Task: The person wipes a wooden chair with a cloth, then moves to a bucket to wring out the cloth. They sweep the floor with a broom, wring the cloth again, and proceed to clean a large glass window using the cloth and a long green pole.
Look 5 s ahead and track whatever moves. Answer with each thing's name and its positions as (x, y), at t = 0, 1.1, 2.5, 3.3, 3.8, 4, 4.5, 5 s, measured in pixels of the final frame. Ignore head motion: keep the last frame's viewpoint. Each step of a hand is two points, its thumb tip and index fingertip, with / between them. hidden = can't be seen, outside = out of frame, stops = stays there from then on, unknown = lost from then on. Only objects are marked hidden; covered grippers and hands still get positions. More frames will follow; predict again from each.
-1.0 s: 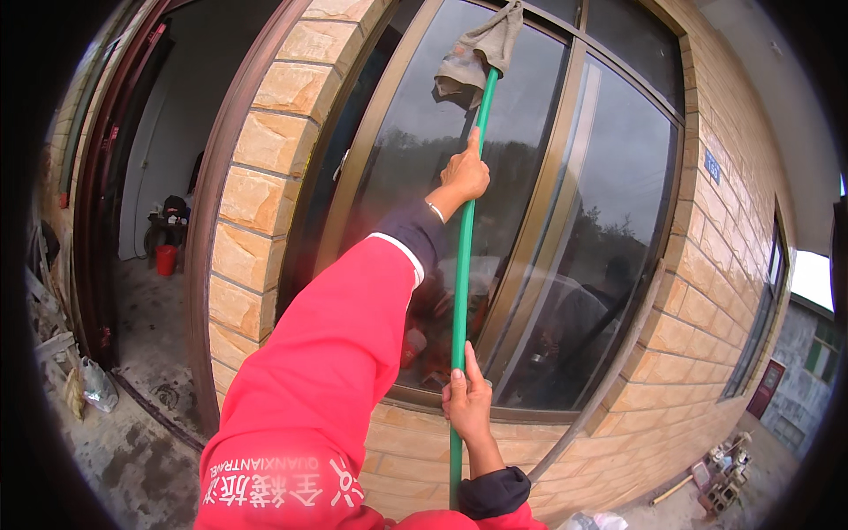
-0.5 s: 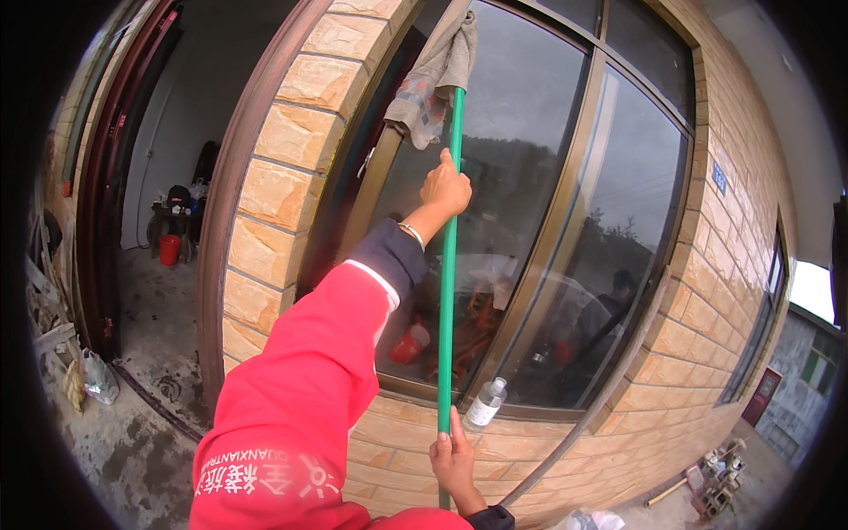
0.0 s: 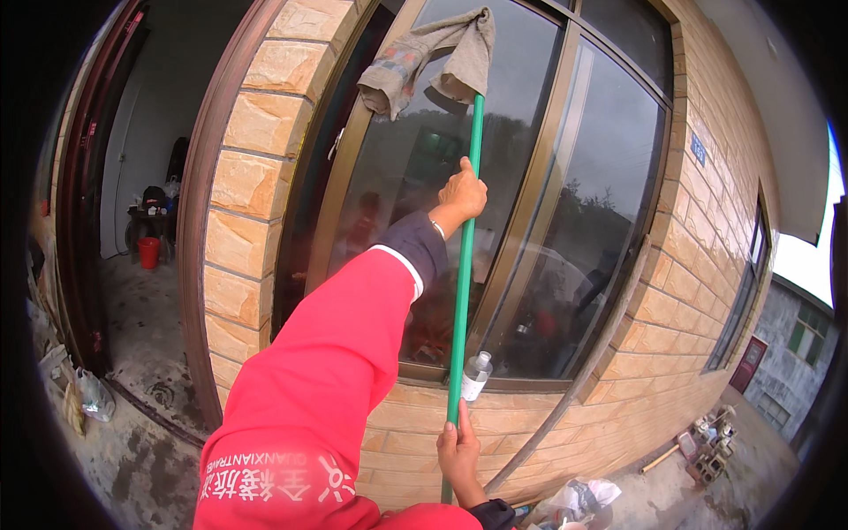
long green pole: (465, 265) (482, 284) (425, 273) (472, 319) (436, 336) (447, 311) (409, 297) (396, 289)
gray-beige cloth: (431, 60) (491, 108) (407, 85) (501, 188) (426, 201) (434, 128) (379, 151) (363, 151)
left hand: (481, 184)/(463, 161) (502, 230)/(499, 190) (425, 249)/(410, 206) (474, 368)/(463, 329) (442, 388)/(427, 351) (452, 289)/(436, 247) (414, 326)/(393, 286) (406, 327)/(387, 286)
right hand: (447, 425)/(462, 402) (440, 435)/(455, 417) (439, 435)/(446, 411) (446, 515)/(456, 499) (442, 529)/(451, 512) (447, 476)/(458, 455) (427, 501)/(436, 481) (416, 487)/(426, 467)

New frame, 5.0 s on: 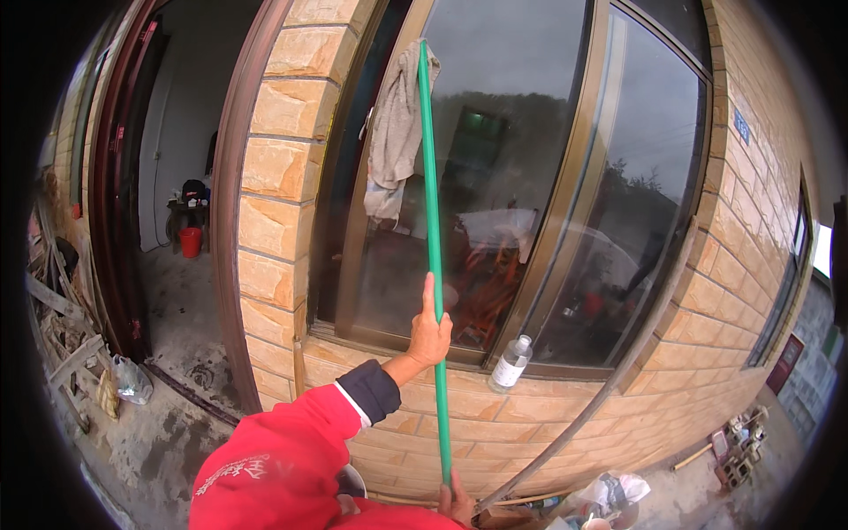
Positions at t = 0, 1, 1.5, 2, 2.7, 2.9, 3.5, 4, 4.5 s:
long green pole: (436, 269) (544, 309) (550, 253) (487, 271) (465, 373) (483, 389) (519, 343) (504, 384) (464, 402)
gray-beige cloth: (398, 129) (553, 167) (559, 65) (494, 91) (422, 251) (446, 287) (509, 223) (445, 221) (454, 238)
left hand: (445, 310)/(426, 267) (537, 359)/(532, 318) (567, 184)/(561, 139) (492, 206)/(479, 161) (481, 395)/(468, 371) (498, 397)/(497, 390) (501, 221)/(480, 209) (441, 166)/(443, 171) (467, 194)/(464, 193)
right hand: (444, 475)/(457, 455) (487, 506)/(499, 493) (517, 376)/(535, 352) (480, 410)/(494, 383) outside outside outside outside outside

